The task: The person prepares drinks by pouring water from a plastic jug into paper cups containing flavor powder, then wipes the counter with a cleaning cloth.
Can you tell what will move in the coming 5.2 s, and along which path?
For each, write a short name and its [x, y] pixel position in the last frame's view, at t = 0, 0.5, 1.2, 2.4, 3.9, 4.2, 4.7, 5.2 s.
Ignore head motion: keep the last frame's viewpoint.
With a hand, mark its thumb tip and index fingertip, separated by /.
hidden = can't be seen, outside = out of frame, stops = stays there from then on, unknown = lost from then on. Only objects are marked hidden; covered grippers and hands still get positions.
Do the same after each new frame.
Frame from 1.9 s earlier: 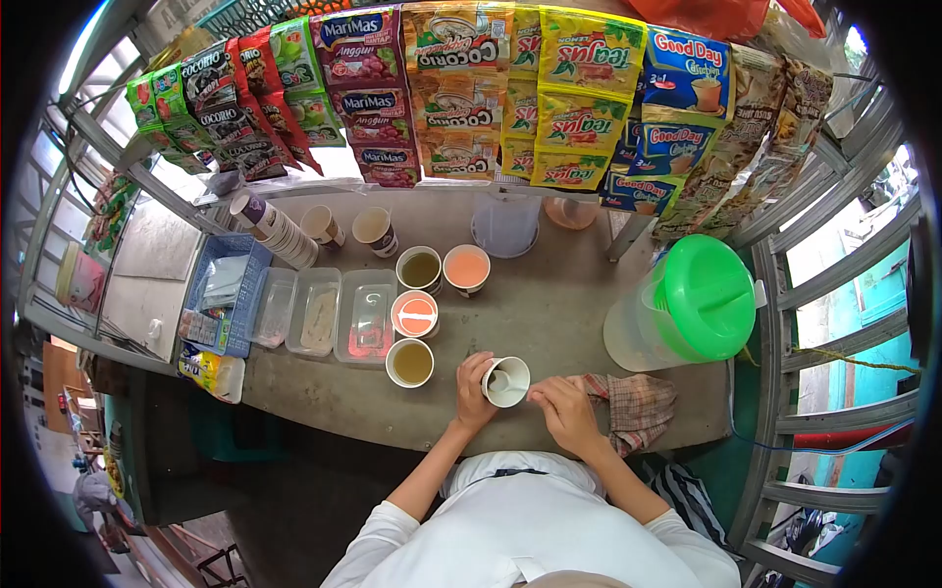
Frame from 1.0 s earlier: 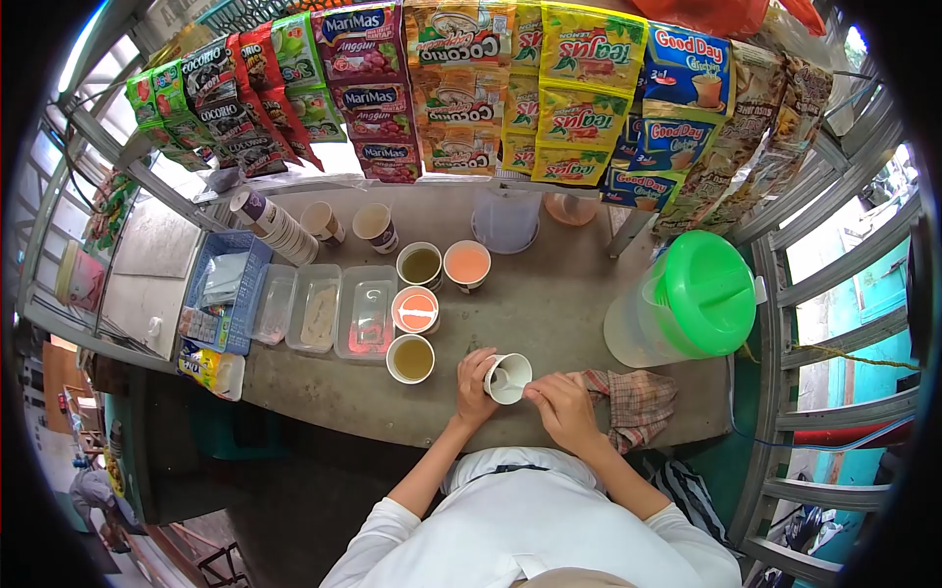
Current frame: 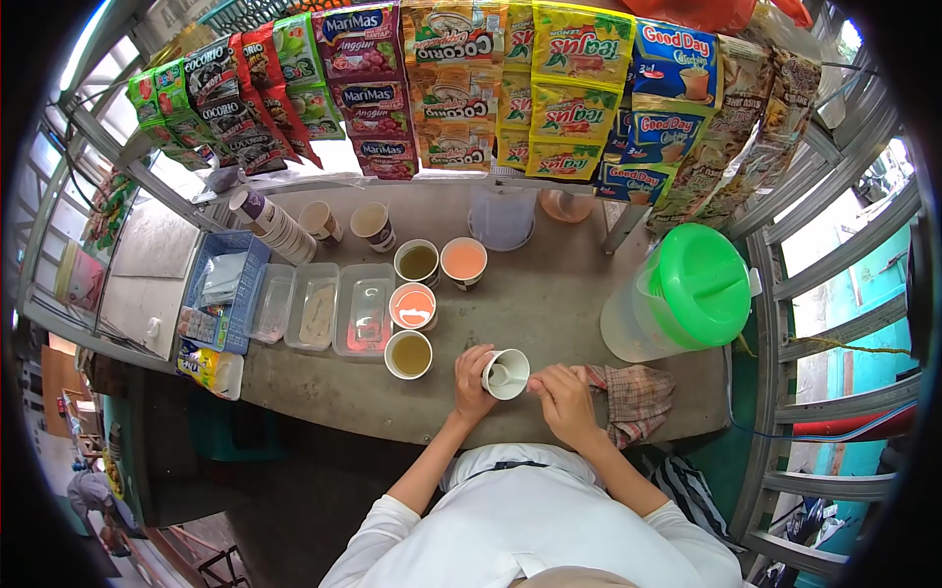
white paper cup: [504, 375] [505, 376] [508, 377] [497, 377] [500, 369] [527, 360] [529, 359] [528, 369]
plastic jug with green lid: [677, 295] [677, 295] [677, 295] [677, 295] [677, 295] [679, 296] [677, 296] [654, 305]
right hand: [531, 387]/[535, 389] [530, 394]/[532, 392] [537, 397]/[535, 394] [514, 401]/[519, 396] [690, 377]/[698, 357] [749, 311]/[744, 287] [749, 284]/[720, 258] [724, 275]/[680, 233]

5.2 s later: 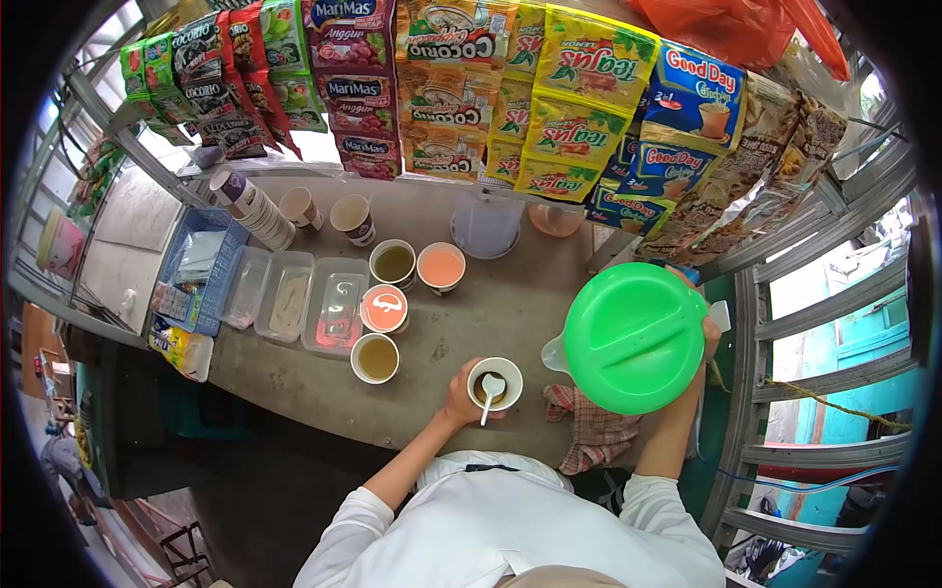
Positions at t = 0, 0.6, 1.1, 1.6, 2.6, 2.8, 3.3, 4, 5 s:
white paper cup: [495, 384] [487, 389] [486, 392] [482, 392] [477, 394] stops
plastic jug with green lid: [631, 340] [598, 356] [581, 364] [574, 369] [551, 378] [547, 379] stops
left hand: [508, 407]/[482, 360] [501, 417]/[478, 367] [500, 420]/[476, 368] [497, 417]/[469, 368] [491, 418]/[465, 371] stops
right hand: [709, 320]/[669, 269] [675, 336]/[636, 280] [660, 346]/[623, 285] [651, 352]/[613, 291] unknown

